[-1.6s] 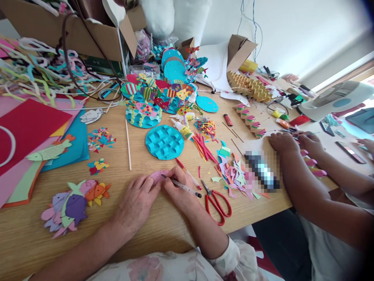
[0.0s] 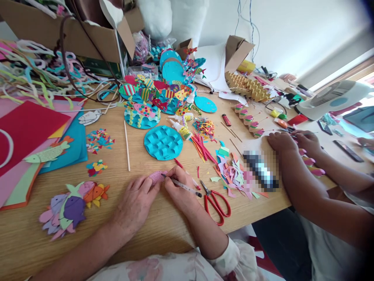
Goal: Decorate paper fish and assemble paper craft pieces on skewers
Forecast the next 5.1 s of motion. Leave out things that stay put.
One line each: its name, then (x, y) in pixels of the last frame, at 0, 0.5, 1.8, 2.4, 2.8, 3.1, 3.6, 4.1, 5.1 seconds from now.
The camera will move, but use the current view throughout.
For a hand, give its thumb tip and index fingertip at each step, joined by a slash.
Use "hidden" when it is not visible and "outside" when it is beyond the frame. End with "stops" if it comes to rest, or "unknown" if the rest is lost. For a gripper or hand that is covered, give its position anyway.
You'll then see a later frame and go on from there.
clear pen with black tip: (182, 186) (181, 186) (184, 185) (183, 186) (184, 184) (185, 185) (174, 189) (173, 191) (174, 192)
pink paper fish: (157, 177) (157, 177) (157, 177) (157, 177) (157, 177) (158, 176) (155, 178) (156, 179) (52, 149)
left hand: (149, 191)/(160, 182) (149, 192)/(160, 183) (149, 191)/(160, 181) (150, 191)/(160, 181) (148, 190)/(161, 180) (146, 190)/(163, 179) (141, 182)/(148, 174) (146, 181)/(152, 179) (37, 152)/(43, 145)
right hand: (168, 179)/(167, 179) (168, 180)/(167, 180) (170, 178)/(169, 179) (170, 180)/(168, 181) (170, 177)/(170, 178) (171, 171)/(169, 169) (169, 175)/(164, 167) stops

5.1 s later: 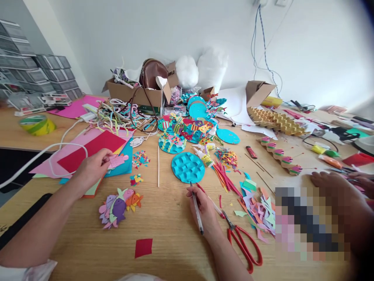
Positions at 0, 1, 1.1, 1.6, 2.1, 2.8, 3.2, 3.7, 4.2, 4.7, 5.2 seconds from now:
clear pen with black tip: (197, 211) (218, 190) (218, 189) (211, 182) (213, 190) stops
pink paper fish: (116, 161) (110, 165) stops
left hand: (110, 161)/(113, 158) (151, 207)/(153, 215) (151, 215)/(156, 223) (150, 233)/(155, 241) (133, 205)/(141, 203) (142, 200)/(158, 202) (153, 206)/(168, 208) (143, 194)/(155, 193) (116, 186)/(120, 182) (115, 205)/(124, 194) (121, 189)/(127, 186)
right hand: (192, 199)/(186, 190) (216, 194)/(214, 180) (217, 193)/(214, 180) (212, 186)/(208, 181) (212, 202)/(207, 196) (186, 220)/(177, 214) (172, 214)/(166, 213) (168, 201)/(164, 205) stops

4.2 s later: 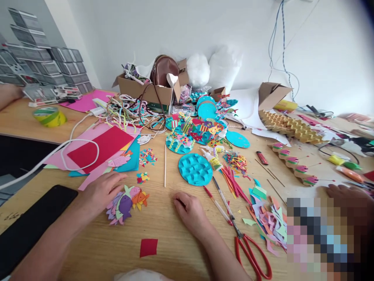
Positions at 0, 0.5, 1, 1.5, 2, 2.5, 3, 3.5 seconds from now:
left hand: (124, 183)/(128, 179) (122, 202)/(131, 191) (129, 187)/(135, 184) (154, 185)/(168, 184) (153, 190)/(170, 190) (153, 192)/(168, 191) (150, 193)/(167, 191) (151, 195)/(165, 193)

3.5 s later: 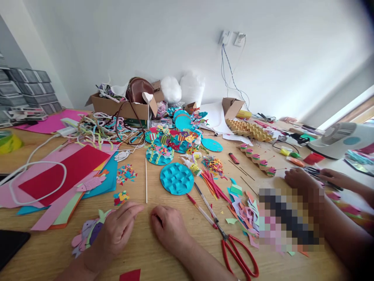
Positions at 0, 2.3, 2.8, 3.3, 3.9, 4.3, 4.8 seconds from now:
red patterned fish on green coiled stem: hidden hidden hidden (172, 157) (152, 175) (152, 179) (152, 182)
multicolored mosaic fish on green coiled stem: hidden hidden (214, 132) (184, 162) (163, 176) (163, 178) (168, 179)
right hand: (155, 217)/(150, 220) (202, 147)/(205, 146) (210, 142)/(208, 143) (176, 178)/(172, 182) (158, 196)/(159, 192) (162, 196)/(166, 194) (166, 195)/(170, 193)

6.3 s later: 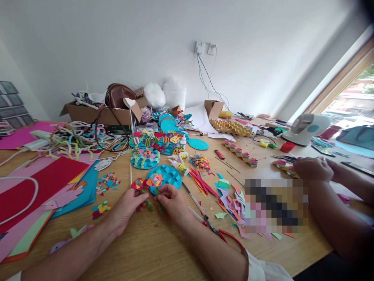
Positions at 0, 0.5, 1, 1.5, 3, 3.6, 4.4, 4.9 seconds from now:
red patterned fish on green coiled stem: (138, 184) (148, 189) (145, 189) (150, 190) hidden (145, 190) stops
multicolored mosaic fish on green coiled stem: (155, 181) (157, 184) (159, 186) (160, 189) stops
yellow dotted fish on purple coiled stem: hidden hidden hidden hidden (168, 163) (164, 191) (171, 200) (171, 200)
left hand: (153, 194)/(149, 192) (157, 200)/(158, 191) (153, 193)/(153, 184) (146, 199)/(153, 187) (161, 188)/(160, 183) (153, 210)/(151, 211) (123, 179)/(132, 176) (125, 175)/(135, 172)
right hand: (156, 197)/(159, 193) (159, 198)/(162, 193) (161, 200)/(161, 200) (184, 177)/(184, 179) (156, 182)/(163, 181) (166, 206)/(167, 205) (184, 181)/(181, 181) (156, 155)/(156, 156)

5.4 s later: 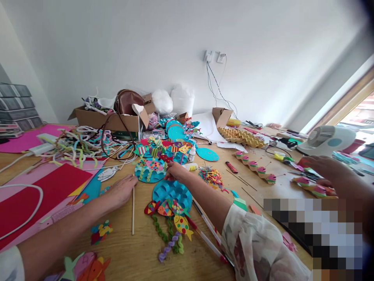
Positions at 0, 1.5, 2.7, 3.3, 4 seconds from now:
glue bottle with yellow label: (189, 184) (189, 184) (189, 184) (185, 178) (197, 178)
left hand: (129, 187)/(136, 189) (120, 192)/(135, 187) unknown
right hand: (165, 171)/(163, 167) (179, 174)/(174, 169) (211, 215)/(208, 217) (188, 184)/(189, 180) (196, 188)/(195, 181)

